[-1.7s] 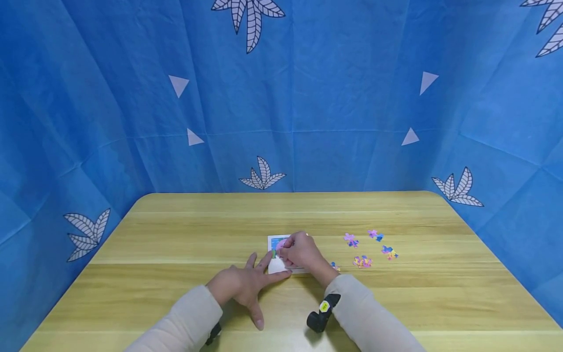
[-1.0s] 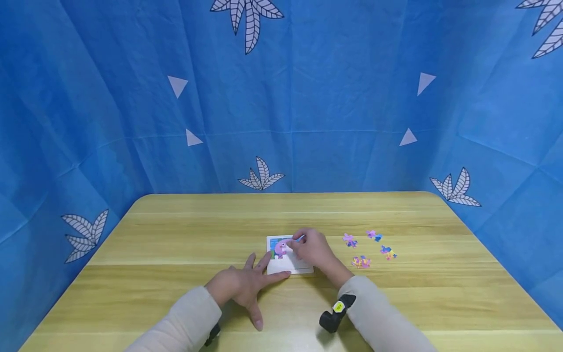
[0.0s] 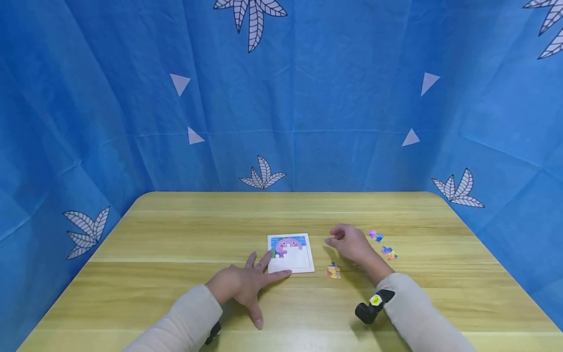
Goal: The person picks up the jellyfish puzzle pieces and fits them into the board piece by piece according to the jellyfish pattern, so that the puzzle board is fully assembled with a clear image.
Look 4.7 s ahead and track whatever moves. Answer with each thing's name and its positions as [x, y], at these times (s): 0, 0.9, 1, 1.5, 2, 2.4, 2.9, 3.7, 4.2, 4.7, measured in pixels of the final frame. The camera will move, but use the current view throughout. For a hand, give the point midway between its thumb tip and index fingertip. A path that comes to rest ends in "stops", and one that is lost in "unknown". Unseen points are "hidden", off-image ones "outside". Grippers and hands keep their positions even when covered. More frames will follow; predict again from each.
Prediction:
pink and purple puzzle piece: [351, 241] [351, 241] [349, 239] [351, 239] [350, 238] [350, 239] [352, 237] [346, 234] [336, 242] [322, 244]
right hand: [329, 236] [346, 236] [348, 236] [354, 238] [352, 238] [352, 238] [352, 237] [345, 230] [336, 237] [323, 239]

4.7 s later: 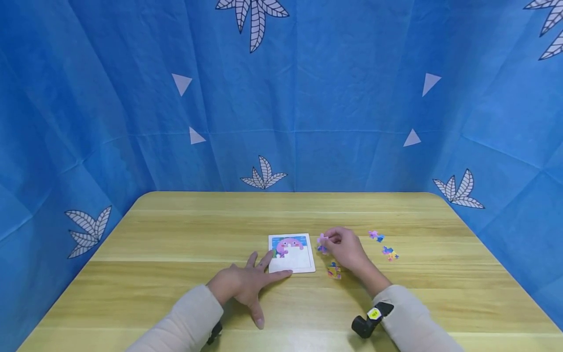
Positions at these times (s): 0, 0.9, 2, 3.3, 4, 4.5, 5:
pink and purple puzzle piece: [323, 243] [298, 250] [290, 251] stops
right hand: [324, 239] [301, 245] [293, 247] [294, 246] [295, 243] [296, 242] [305, 236]

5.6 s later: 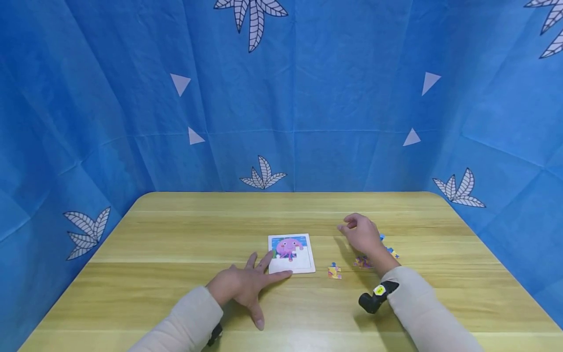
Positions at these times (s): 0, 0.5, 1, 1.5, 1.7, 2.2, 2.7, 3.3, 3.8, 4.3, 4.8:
pink and blue puzzle piece: [382, 238] [382, 238] [382, 238] [375, 234] [375, 234] [377, 233] [376, 234] [368, 234] [356, 234] [346, 236] [338, 241]
right hand: [342, 223] [363, 223] [378, 228] [373, 231] [373, 232] [374, 233] [373, 230] [366, 230] [357, 231] [349, 232] [340, 236]

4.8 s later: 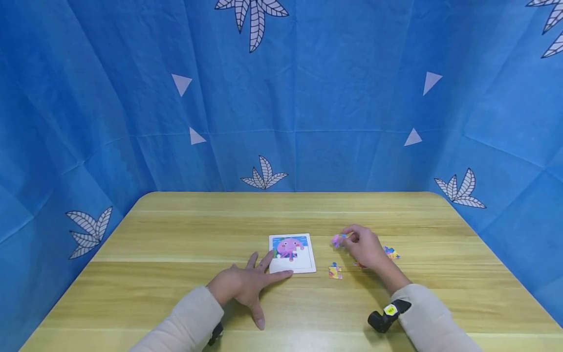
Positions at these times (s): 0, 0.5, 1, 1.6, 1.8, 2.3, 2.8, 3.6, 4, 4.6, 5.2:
pink and blue puzzle piece: [339, 241] [330, 242] [321, 245] [307, 250] stops
right hand: [341, 236] [332, 239] [323, 241] [310, 245] [308, 245] [306, 246] [304, 247] [305, 247] [305, 248] [316, 244] [332, 266]

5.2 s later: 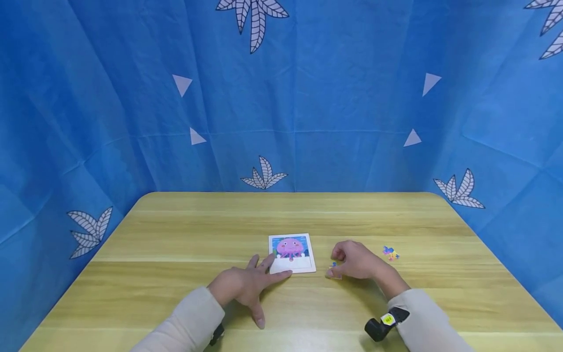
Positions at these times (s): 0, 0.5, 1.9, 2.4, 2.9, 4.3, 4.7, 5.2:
yellow corner puzzle piece: [334, 269] [334, 267] [317, 255] [298, 259] [285, 261] [279, 263] stops
right hand: [332, 266] [334, 268] [319, 246] [300, 250] [288, 252] stops

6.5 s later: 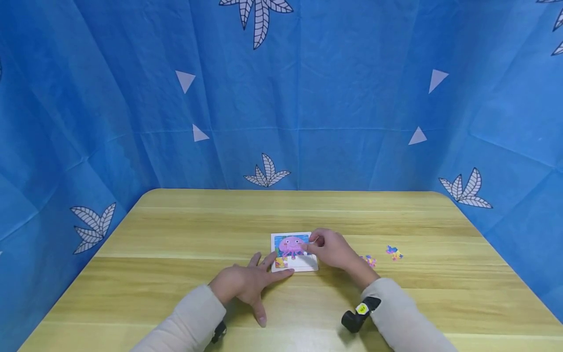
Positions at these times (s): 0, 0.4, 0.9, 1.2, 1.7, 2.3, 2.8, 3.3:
right hand: [307, 244] [317, 245] [336, 242] [347, 245] [358, 255] [360, 259] [360, 260] [355, 256]

